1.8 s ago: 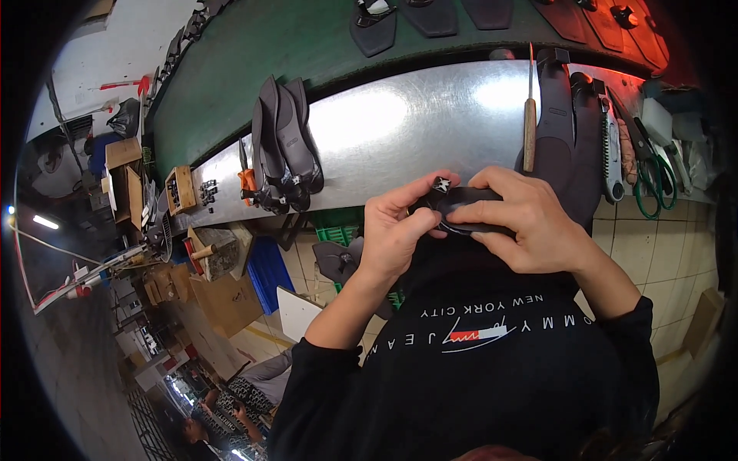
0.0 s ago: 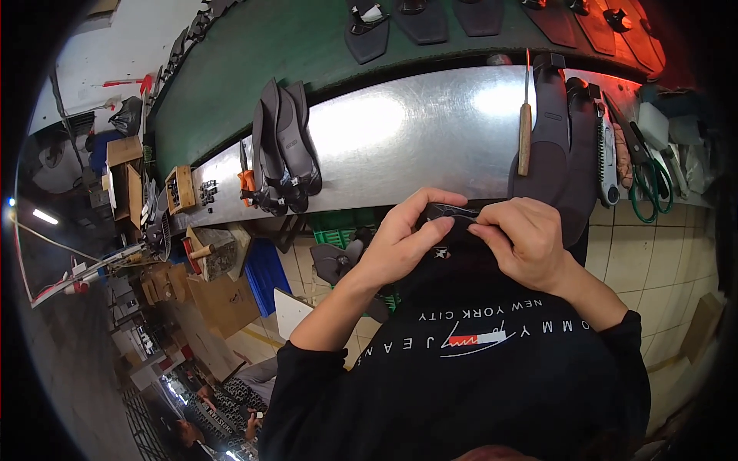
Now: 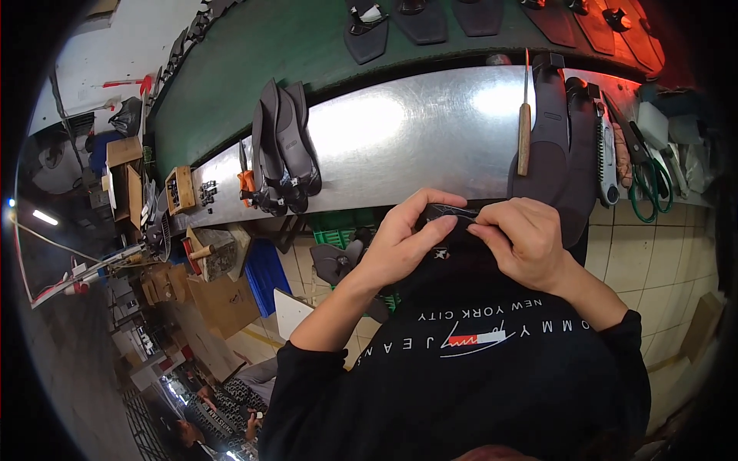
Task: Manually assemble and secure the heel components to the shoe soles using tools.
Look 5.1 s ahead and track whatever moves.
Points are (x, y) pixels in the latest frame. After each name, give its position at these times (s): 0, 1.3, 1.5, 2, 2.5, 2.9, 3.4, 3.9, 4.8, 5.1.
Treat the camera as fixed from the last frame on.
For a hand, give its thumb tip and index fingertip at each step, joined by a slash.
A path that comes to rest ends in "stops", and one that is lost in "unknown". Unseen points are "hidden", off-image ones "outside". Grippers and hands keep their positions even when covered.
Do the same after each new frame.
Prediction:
wooden-handled awl: (526, 119) (525, 116) (504, 92) (468, 222) (486, 211) (486, 212) (455, 209) (452, 201) (444, 219) (459, 190)
dark shoe sole with heel attached: (464, 225) (422, 130) (420, 132) (478, 120) (488, 132) (514, 154) (515, 143) (521, 113) (500, 110) (466, 92)
left hand: (449, 221)/(460, 205) (376, 186)/(389, 174) (377, 179)/(394, 173) (417, 178)/(435, 181) (391, 170)/(430, 173) (361, 169)/(433, 182) (354, 158)/(419, 173) (363, 145)/(419, 154) (366, 144)/(409, 174) (385, 147)/(422, 147)
right hand: (478, 225)/(490, 224) (511, 102)/(516, 76) (512, 106)/(503, 84) (473, 233)/(461, 187) (479, 218)/(462, 187) (473, 204)/(459, 186) (460, 218)/(454, 212) (452, 214)/(455, 213) (442, 238)/(449, 237) (452, 211)/(452, 196)

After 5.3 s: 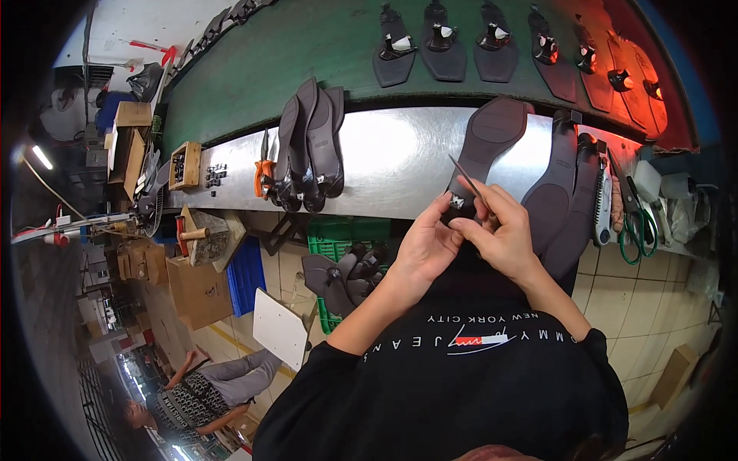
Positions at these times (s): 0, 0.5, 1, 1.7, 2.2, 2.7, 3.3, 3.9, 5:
wooden-handled awl: (481, 198) (466, 202) (557, 145) (537, 160) (541, 169) stops
dark shoe sole with heel attached: (484, 150) (470, 149) (307, 128) stops
dark shoe sole: (393, 52) (393, 52) (393, 52) (387, 48) (477, 87) (567, 192) (510, 221) (507, 221) (504, 220)
glossy black heel: (395, 46) (395, 46) (395, 46) (392, 56) (451, 90) (475, 197) (469, 203) (467, 204) (481, 212)
left hand: (440, 195)/(461, 194) (442, 191)/(447, 173) (264, 157)/(252, 149) (394, 61)/(382, 56) (440, 100)/(433, 77) (462, 204)/(467, 176) (458, 212)/(464, 180) (461, 215)/(467, 182) (456, 221)/(481, 186)
right hand: (459, 223)/(463, 179) (464, 211)/(457, 181) (564, 156)/(555, 141) (538, 150)/(538, 143) (536, 143)/(543, 133) (551, 229)/(578, 194) (513, 245)/(514, 202) (511, 241)/(510, 202) (509, 234)/(506, 201)

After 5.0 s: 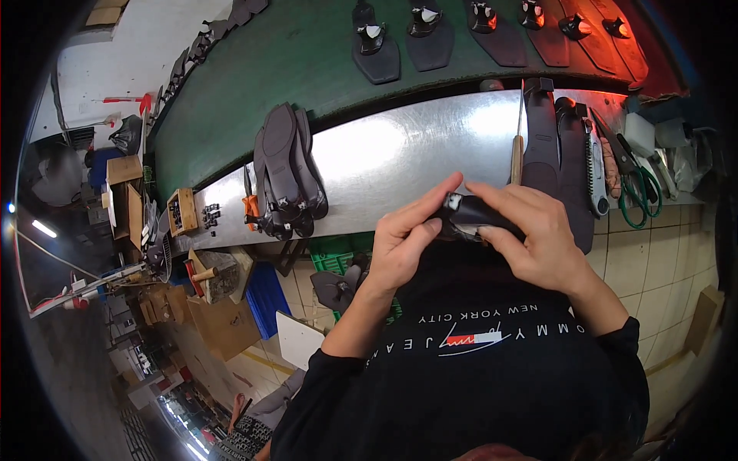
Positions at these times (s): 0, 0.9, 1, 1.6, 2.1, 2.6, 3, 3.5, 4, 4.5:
wooden-handled awl: (518, 143) (518, 143) (518, 143) (518, 143) (518, 143) (518, 143) (518, 143) (478, 183) (466, 215) (456, 229)
dark shoe sole: (484, 216) (479, 223) (480, 223) (467, 230) (468, 238) (467, 245) (414, 129) (411, 144) (455, 133) (481, 152)
glossy black heel: (457, 213) (445, 208) (446, 207) (437, 226) (447, 249) (443, 259) (371, 211) (395, 217) (425, 223) (416, 217)
left hand: (435, 225)/(452, 186) (440, 221)/(445, 182) (440, 219)/(446, 180) (421, 204)/(423, 163) (450, 229)/(462, 216) (454, 239)/(457, 233) (355, 195)/(358, 173) (383, 187)/(397, 185) (414, 180)/(431, 185) (372, 185)/(424, 195)
right hand: (490, 231)/(480, 198) (480, 249)/(473, 229) (477, 249)/(475, 228) (476, 243)/(472, 227) (481, 235)/(493, 233) (476, 245)/(483, 237) (530, 127)/(533, 103) (485, 197)/(464, 163) (464, 220)/(451, 187) (453, 232)/(443, 195)

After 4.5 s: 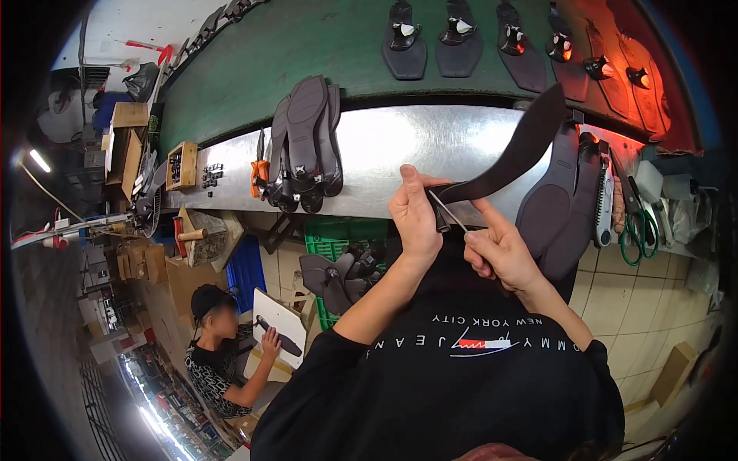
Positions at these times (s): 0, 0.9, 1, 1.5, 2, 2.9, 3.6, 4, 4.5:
wooden-handled awl: (467, 232) (455, 250) (451, 249) (465, 221) (468, 224) (500, 212) (495, 196) (569, 153) (561, 146)
dark shoe sole: (513, 161) (521, 193) (515, 151) (441, 113) (479, 136) (475, 135) (490, 140) (282, 117) hidden
glossy black heel: (439, 210) (426, 213) (424, 204) (438, 214) (442, 208) (461, 193) (467, 192) (283, 178) hidden
left hand: (401, 170)/(446, 192) (371, 166)/(436, 192) (374, 154)/(430, 184) (392, 161)/(453, 176) (404, 153)/(452, 186) (440, 165)/(470, 176) (453, 173)/(470, 176) (272, 160)/(283, 150) (326, 71)/(312, 57)
right hand: (468, 233)/(462, 197) (461, 253)/(461, 246) (457, 257)/(455, 250) (467, 230)/(471, 231) (473, 233)/(473, 235) (472, 224)/(476, 175) (475, 199)/(472, 167) (566, 161)/(555, 152) (552, 159)/(558, 134)

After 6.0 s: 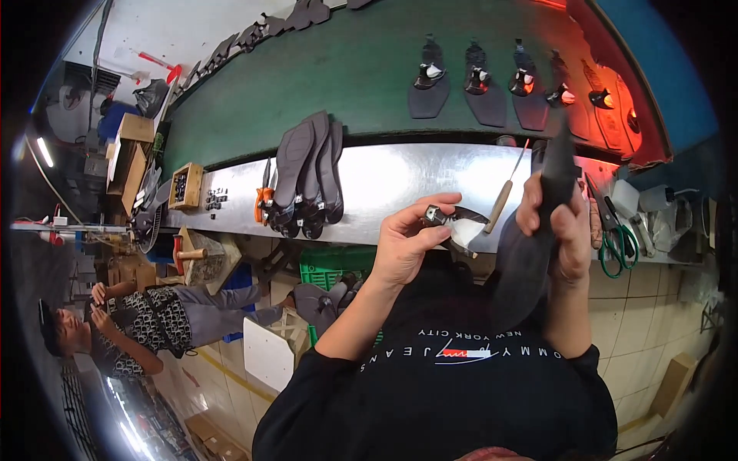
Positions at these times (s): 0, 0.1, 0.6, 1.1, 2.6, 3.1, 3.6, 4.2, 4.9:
dark shoe sole: (542, 225) (538, 225) (481, 242) (480, 243) (471, 253) (472, 252) (472, 253) (462, 263) (459, 268)
glossy black heel: (454, 225) (453, 229) (445, 229) (446, 231) (453, 238) (449, 238) (450, 236) (438, 259) (441, 275)
left hand: (447, 231)/(450, 204) (441, 234)/(443, 208) (435, 236)/(436, 206) (437, 238)/(437, 209) (436, 248)/(453, 217) (441, 250)/(451, 217) (443, 243)/(451, 215) (432, 230)/(447, 217) (451, 254)/(459, 249)
right hand: (554, 209)/(538, 189) (551, 215)/(544, 200) (488, 265)/(489, 222) (489, 265)/(488, 226) (481, 255)/(475, 245) (477, 267)/(467, 254) (469, 272)/(471, 255) (467, 268)/(470, 249) (470, 263)/(484, 261)

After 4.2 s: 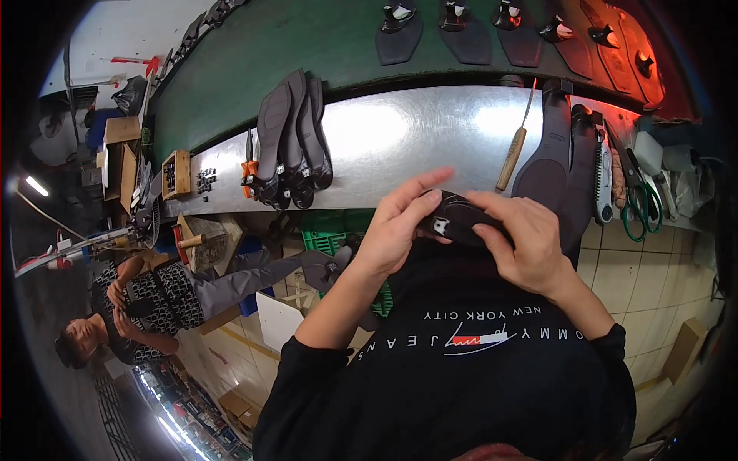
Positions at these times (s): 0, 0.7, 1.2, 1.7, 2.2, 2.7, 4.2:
wooden-handled awl: (519, 136) (519, 136) (519, 136) (525, 137) (475, 195) (479, 192) (452, 220)
dark shoe sole: (470, 221) (468, 228) (457, 222) (425, 138) (451, 94) (486, 113) (475, 84)
glossy black heel: (441, 221) (446, 239) (428, 232) (405, 188) (419, 179) (433, 203) (413, 187)
left hand: (431, 189)/(448, 172) (456, 216)/(465, 208) (437, 216)/(441, 208) (392, 176)/(401, 163) (399, 153)/(408, 155) (418, 159)/(435, 164) (366, 137)/(412, 157)
right hand: (475, 233)/(476, 212) (478, 225)/(494, 223) (468, 228)/(478, 220) (520, 117)/(524, 91) (474, 201)/(461, 154) (475, 204)/(465, 162) (458, 230)/(455, 224)

